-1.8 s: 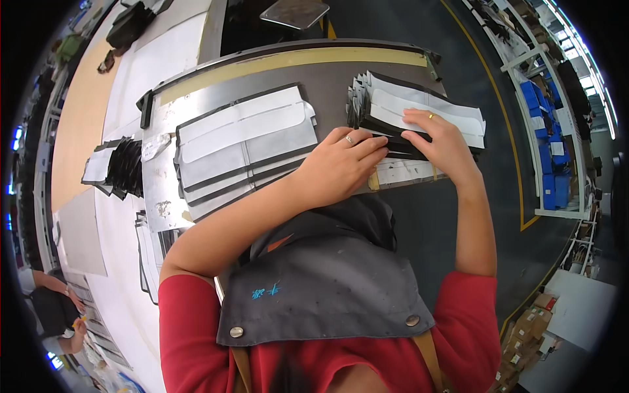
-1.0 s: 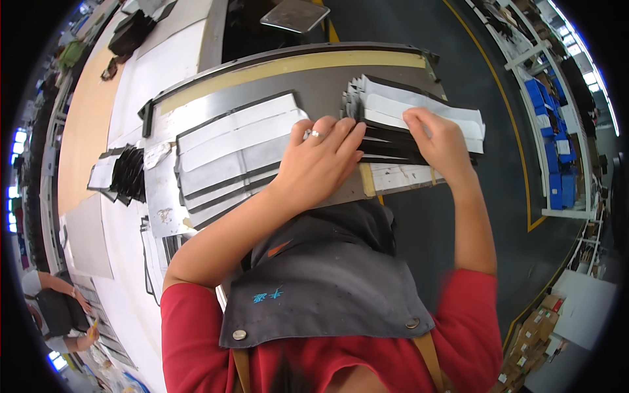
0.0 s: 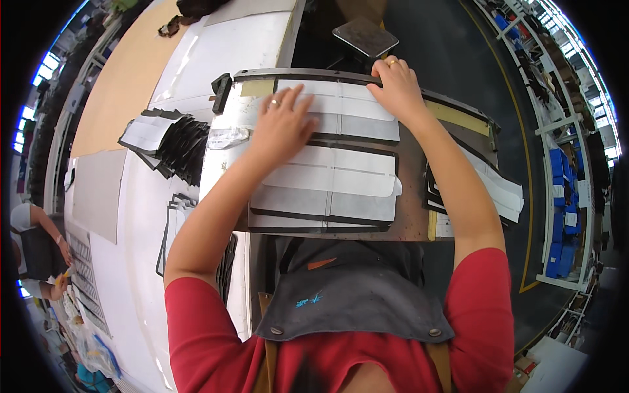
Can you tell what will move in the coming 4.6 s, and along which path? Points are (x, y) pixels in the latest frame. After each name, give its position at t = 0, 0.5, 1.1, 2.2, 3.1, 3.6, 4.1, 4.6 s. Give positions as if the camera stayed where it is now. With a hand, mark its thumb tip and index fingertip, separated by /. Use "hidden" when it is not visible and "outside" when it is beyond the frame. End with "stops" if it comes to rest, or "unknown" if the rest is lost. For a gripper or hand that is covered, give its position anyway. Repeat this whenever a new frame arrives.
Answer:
white fabric panel with black edges: (337, 110) (340, 110) (339, 114) (338, 121) (362, 115) (355, 78) (324, 106) (329, 106)
left hand: (311, 121)/(312, 98) (305, 107)/(304, 87) (302, 110)/(301, 91) (292, 110)/(293, 98) (290, 92)/(291, 76) (304, 58)/(281, 20) (312, 129)/(316, 112) (317, 115)/(321, 96)
right hand: (373, 77)/(381, 74) (384, 119)/(382, 100) (382, 122)/(380, 101) (387, 113)/(389, 103) (415, 97)/(417, 84) (355, 40)/(357, 37) (381, 126)/(383, 145) (371, 120)/(370, 99)

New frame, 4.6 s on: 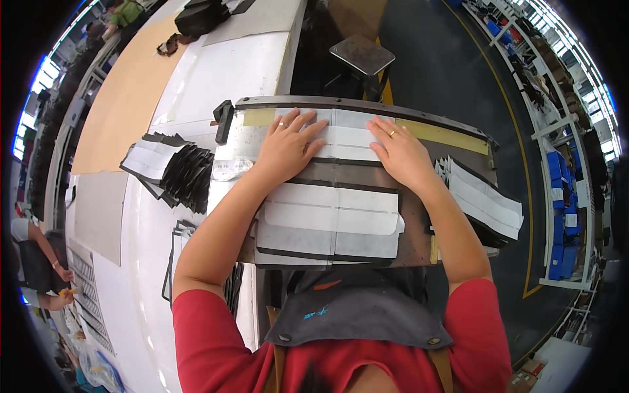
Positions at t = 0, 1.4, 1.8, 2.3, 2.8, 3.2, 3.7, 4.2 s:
white fabric panel with black edges: (333, 135) (335, 136) (335, 137) (349, 148) (347, 148) (349, 155) (463, 161) (486, 197)
white fabric panel with black edges: (333, 221) (333, 221) (333, 221) (333, 221) (333, 221) (333, 221) (333, 221) (351, 187)
left hand: (320, 142)/(323, 122) (304, 128)/(291, 109) (295, 126)/(289, 109) (348, 135)/(353, 119) (355, 136)/(359, 118) (338, 147)/(347, 137) (323, 226)/(342, 207) (351, 248)/(367, 232)
right hand: (373, 145)/(371, 123) (383, 122)/(382, 119) (390, 133)/(402, 138) (401, 151)/(411, 157) (402, 149)/(412, 156) (402, 149)/(411, 154) (526, 176)/(525, 173) (406, 163)/(406, 147)

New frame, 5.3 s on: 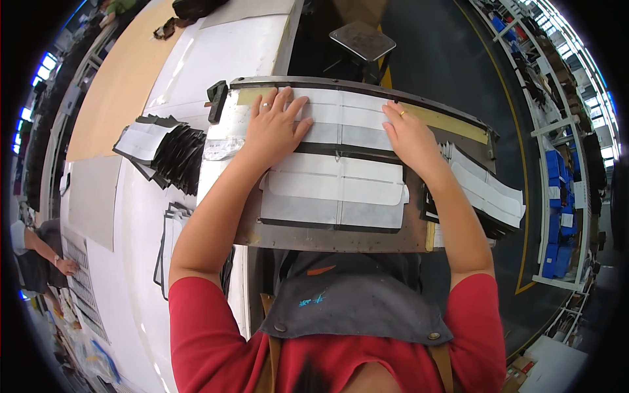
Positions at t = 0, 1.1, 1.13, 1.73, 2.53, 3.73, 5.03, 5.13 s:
white fabric panel with black edges: (340, 120) (338, 123) (338, 125) (339, 135) (338, 136) (329, 117) (334, 120) (334, 119)
left hand: (307, 121)/(303, 99) (302, 118)/(303, 99) (301, 120)/(302, 102) (287, 117)/(289, 102) (300, 105)/(295, 81) (308, 118)/(312, 99) (316, 123)/(318, 103) (317, 123)/(319, 103)
right hand: (388, 125)/(386, 109) (390, 131)/(383, 113) (390, 133)/(384, 115) (330, 111)/(317, 102) (326, 104)/(327, 99) (367, 126)/(365, 108) (373, 127)/(369, 107) (374, 127)/(370, 108)

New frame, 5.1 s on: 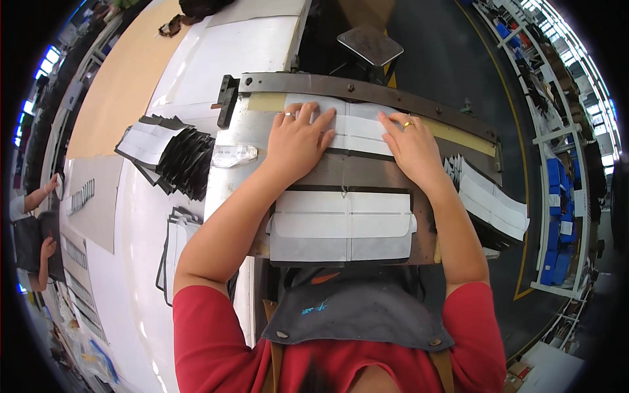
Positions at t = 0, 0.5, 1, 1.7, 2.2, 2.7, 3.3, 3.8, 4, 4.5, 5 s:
white fabric panel with black edges: (346, 127) (344, 137) (344, 138) (349, 139) (478, 191) (493, 199) stops
white fabric panel with black edges: (345, 226) (345, 226) (345, 226) (345, 226) (358, 224) (361, 156) (359, 129) (360, 128) (361, 130) (362, 132) (355, 159)
left hand: (330, 131)/(332, 110) (312, 124)/(313, 101) (308, 123)/(313, 104) (299, 117)/(306, 101) (338, 241)/(355, 213) (335, 156)/(340, 133) (315, 124)/(322, 105) (313, 124)/(322, 107) (314, 125)/(323, 109) (313, 127)/(323, 110) (297, 134)/(298, 107)
right hand: (386, 137)/(383, 117) (351, 125)/(346, 106) (348, 124)/(342, 112) (412, 142)/(420, 146) (531, 202)/(533, 204) (399, 154)/(398, 136) (393, 132)/(398, 112) (392, 137)/(392, 118) (392, 139)/(391, 119) (392, 141)/(393, 122) (342, 133)/(336, 116)

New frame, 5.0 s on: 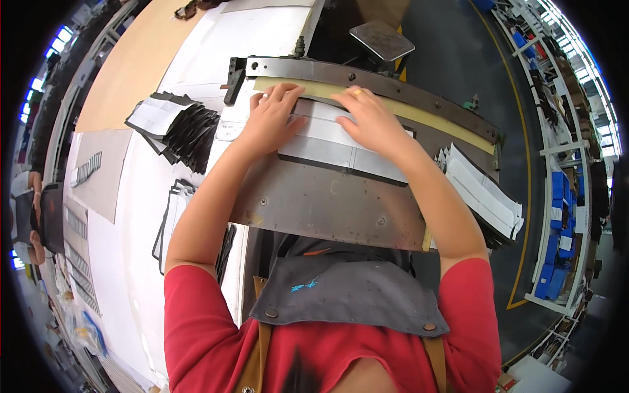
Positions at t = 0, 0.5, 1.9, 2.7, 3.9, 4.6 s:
white fabric panel with black edges: (349, 140) (350, 146) (345, 48) (355, 117) (359, 116) (348, 139)
left hand: (298, 117)/(301, 91) (299, 123)/(304, 103) (339, 114)/(345, 81) (323, 118)/(328, 98) (329, 114)/(334, 98) (308, 124)/(315, 105)
right hand: (341, 118)/(337, 102) (389, 140)/(388, 128) (425, 84)/(422, 99) (391, 129)/(391, 108) (394, 129)/(393, 113) (337, 121)/(330, 109)

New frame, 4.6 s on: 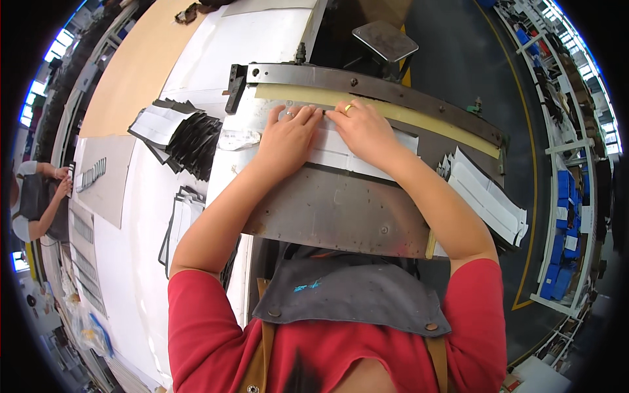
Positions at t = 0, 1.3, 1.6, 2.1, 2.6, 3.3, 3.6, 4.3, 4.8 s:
white fabric panel with black edges: (352, 145) (485, 200) (475, 186) (414, 218) (297, 242) (288, 242) (285, 247) (299, 255) (325, 244)
stack of white, black-edged fabric panels: (482, 200) (482, 200) (469, 206) (400, 247) (286, 260) (277, 256) (273, 261) (280, 264) (304, 251)
left hand: (311, 131)/(317, 111) (378, 238)/(392, 225) (417, 287)/(418, 278) (409, 268)/(407, 254) (259, 246)/(266, 228) (228, 234)/(254, 218) (229, 240)/(251, 227) (250, 243)/(267, 248) (266, 255)/(284, 259)
right hand: (340, 127)/(333, 115) (533, 216)/(537, 204) (484, 183)/(484, 169) (417, 193)/(420, 169) (295, 220)/(291, 189) (289, 220)/(281, 193) (283, 227)/(269, 206) (271, 269)/(258, 265) (292, 280)/(284, 276)

